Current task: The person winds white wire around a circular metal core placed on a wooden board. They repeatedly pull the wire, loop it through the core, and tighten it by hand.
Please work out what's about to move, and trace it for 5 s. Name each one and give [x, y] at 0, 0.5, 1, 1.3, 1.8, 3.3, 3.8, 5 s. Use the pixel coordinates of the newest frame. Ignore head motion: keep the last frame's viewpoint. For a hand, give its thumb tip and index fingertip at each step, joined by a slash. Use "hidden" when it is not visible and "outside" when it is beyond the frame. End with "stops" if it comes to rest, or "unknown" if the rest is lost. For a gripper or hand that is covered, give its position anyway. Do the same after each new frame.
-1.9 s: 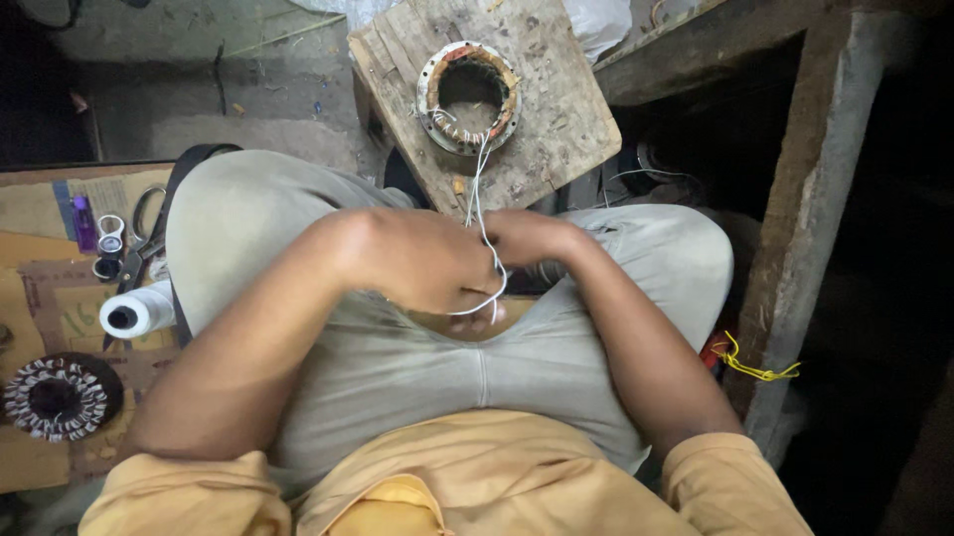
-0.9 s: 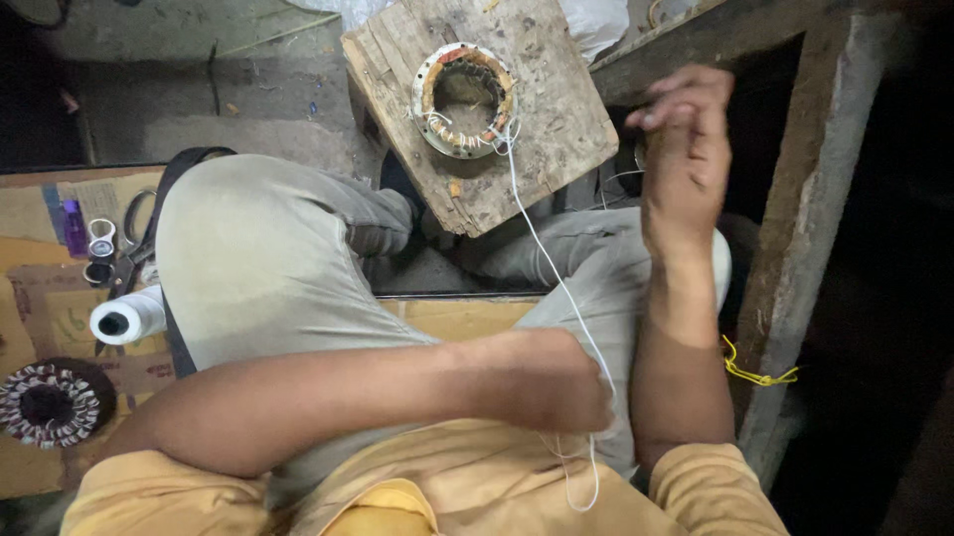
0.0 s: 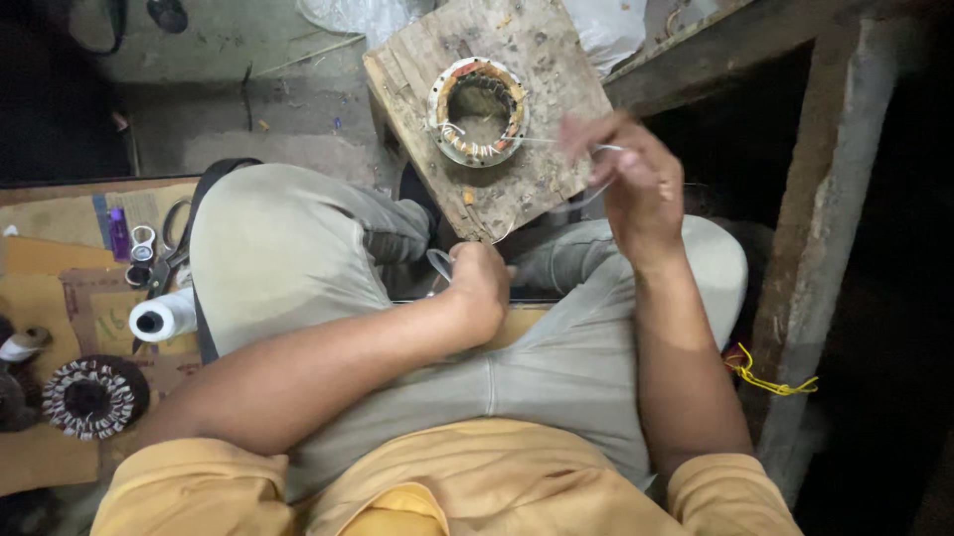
white wire: [574, 186] [508, 213] [504, 224] [527, 197] [527, 199] [510, 172] stops
left hand: [496, 292]/[503, 279] [472, 253]/[475, 246] [487, 335]/[492, 318] [599, 280]/[626, 268] [532, 101]/[550, 60] [476, 143]/[482, 135] [465, 142]/[484, 135] [464, 144]/[486, 137]
right hand: [607, 159]/[595, 190] [513, 255]/[519, 251] [573, 251]/[557, 234] [559, 170]/[553, 174] [529, 159]/[524, 155] [522, 158]/[533, 150] [514, 170]/[531, 163] [514, 163]/[532, 163]

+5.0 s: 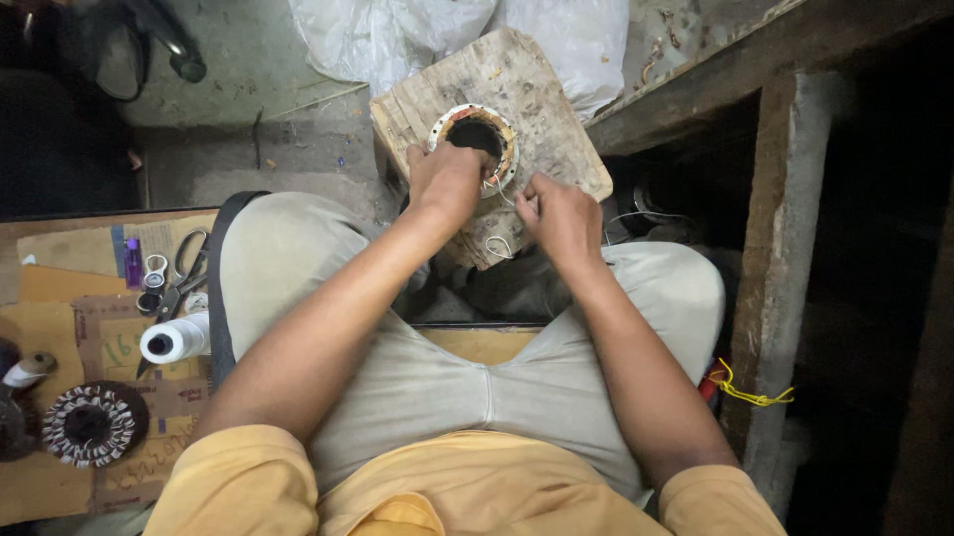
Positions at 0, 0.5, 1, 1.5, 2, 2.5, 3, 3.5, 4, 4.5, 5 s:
white wire: [505, 203] [505, 196] [504, 190] [503, 196] [513, 197] [528, 213] [529, 191] [522, 188] [519, 190] [519, 195] [515, 182]
left hand: [470, 180]/[490, 175] [480, 175]/[487, 174] [480, 176]/[488, 164] [469, 151]/[478, 142] [329, 29]/[337, 20] [394, 128]/[370, 83] [440, 142]/[437, 136] [462, 167]/[436, 140] [440, 154]/[432, 141] [309, 10]/[320, 1] [302, 45]/[240, 31]
right hand: [515, 197]/[531, 197] [512, 190]/[521, 182] [509, 189]/[520, 187] [508, 200]/[526, 175] [548, 202]/[550, 224] [648, 174]/[569, 160] [581, 199]/[558, 206] [564, 202]/[539, 175] [566, 205]/[537, 177] [577, 202]/[552, 200] [605, 197]/[621, 145]

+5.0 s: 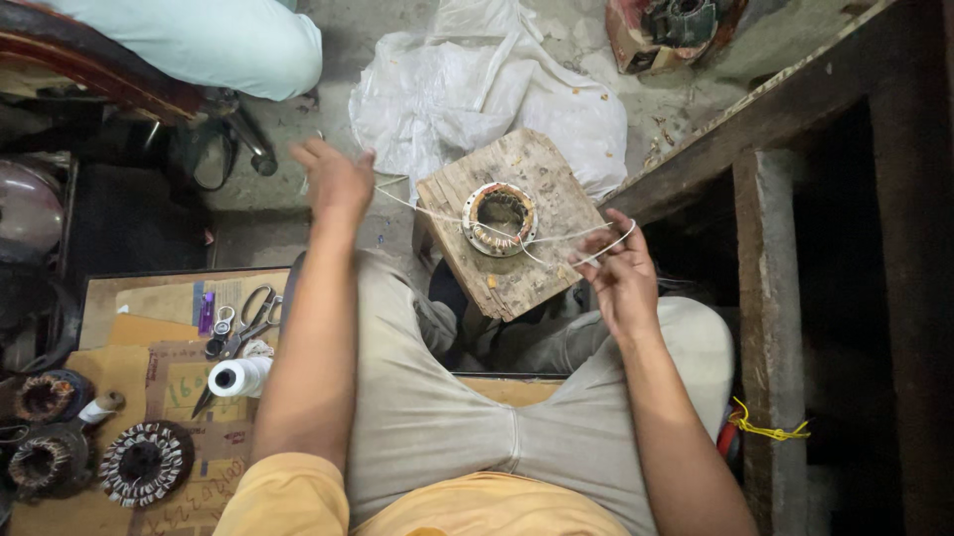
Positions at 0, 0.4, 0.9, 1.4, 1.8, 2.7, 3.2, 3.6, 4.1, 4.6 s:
white wire: [525, 244] [530, 252] [526, 254] [526, 254] [514, 235] [404, 218] [439, 218] [461, 241] [471, 222] [458, 263]
left hand: [360, 146]/[316, 137] [393, 174]/[369, 162] [482, 246]/[460, 203] [457, 236]/[464, 226] [438, 154]/[448, 153] [205, 120]/[193, 113] [434, 136]/[415, 128] [384, 121]/[403, 137] [382, 114]/[391, 131] [430, 176]/[452, 166]
right hand: [600, 253]/[610, 212] [579, 264]/[584, 219] [574, 275]/[570, 234] [571, 275]/[564, 237] [555, 267]/[554, 265] [525, 246]/[530, 240] [533, 233]/[532, 222] [460, 294]/[461, 261] [536, 297]/[525, 305] [492, 354]/[475, 290]

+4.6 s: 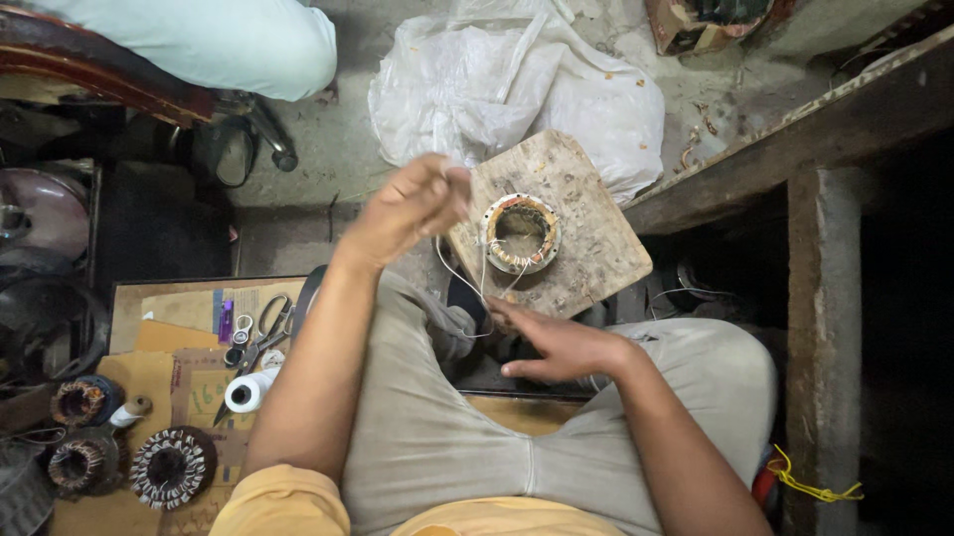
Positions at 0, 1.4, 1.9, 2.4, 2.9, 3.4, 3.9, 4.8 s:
white wire: [470, 283] [570, 238] [564, 254] [582, 239] [550, 267] [547, 275] [578, 259] [574, 265]
left hand: [441, 187]/[465, 175] [470, 171]/[450, 186] [533, 267]/[534, 261] [505, 230]/[513, 229] [498, 206]/[506, 197] [535, 271]/[548, 257] [535, 257]/[543, 265] [512, 230]/[511, 226]
right hand: [507, 371]/[492, 300] [640, 254]/[632, 278] [579, 260]/[586, 232] [696, 238]/[698, 279] [604, 308]/[617, 295] [552, 269]/[550, 274] [662, 265]/[643, 285] [611, 279]/[615, 278]

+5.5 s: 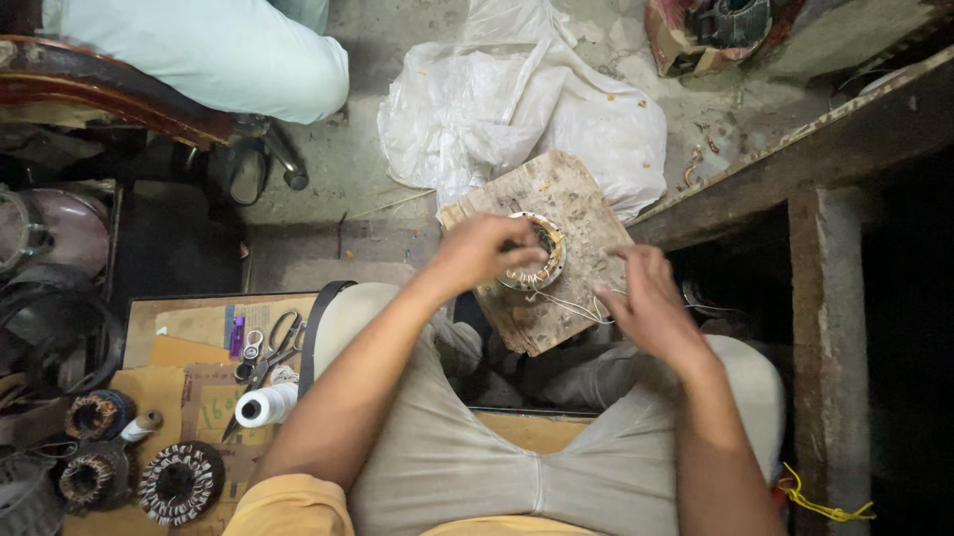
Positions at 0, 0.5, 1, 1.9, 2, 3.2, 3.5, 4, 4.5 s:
white wire: [569, 305] [559, 278] [553, 273] [561, 301] [577, 308] [549, 287] [556, 283] [562, 266] [601, 305]
left hand: [540, 256]/[526, 251] [552, 250]/[546, 248] [555, 251]/[554, 247] [540, 251]/[527, 205] [531, 286]/[523, 203] [525, 283]/[546, 253] [535, 269]/[542, 265] [544, 252]/[544, 240] [550, 325]/[558, 320]
right hand: [596, 290]/[608, 254] [555, 267]/[558, 262] [565, 260]/[567, 269] [574, 263]/[577, 267] [582, 270]/[589, 269] [569, 280]/[579, 270] [569, 279]/[581, 272] [572, 282]/[583, 275] [636, 299]/[644, 295]

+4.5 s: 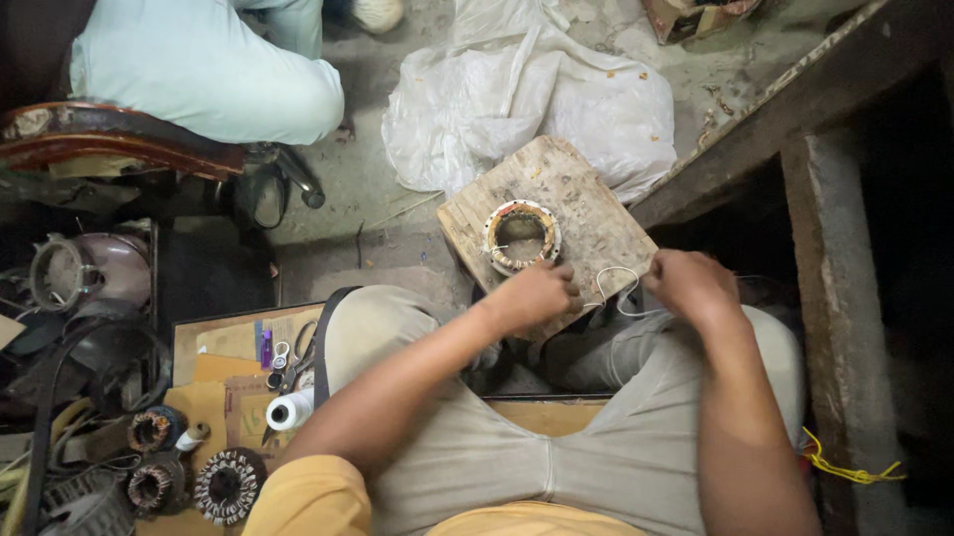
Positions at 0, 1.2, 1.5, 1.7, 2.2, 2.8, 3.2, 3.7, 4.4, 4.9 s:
white wire: [608, 286] [565, 291] [564, 288] [562, 288] [562, 288] [549, 269] [549, 268] [558, 281] stops
left hand: [558, 310]/[567, 305] [537, 271]/[526, 229] [530, 271]/[537, 251] [524, 273]/[537, 254] [538, 263]/[537, 247] [520, 252]/[536, 248] stops
right hand: [644, 277]/[653, 273] [591, 259]/[601, 253] [590, 260]/[601, 253] [590, 260]/[600, 254] [583, 260]/[594, 252] [569, 266]/[579, 258] [562, 264]/[569, 259] [559, 264]/[562, 264] stops

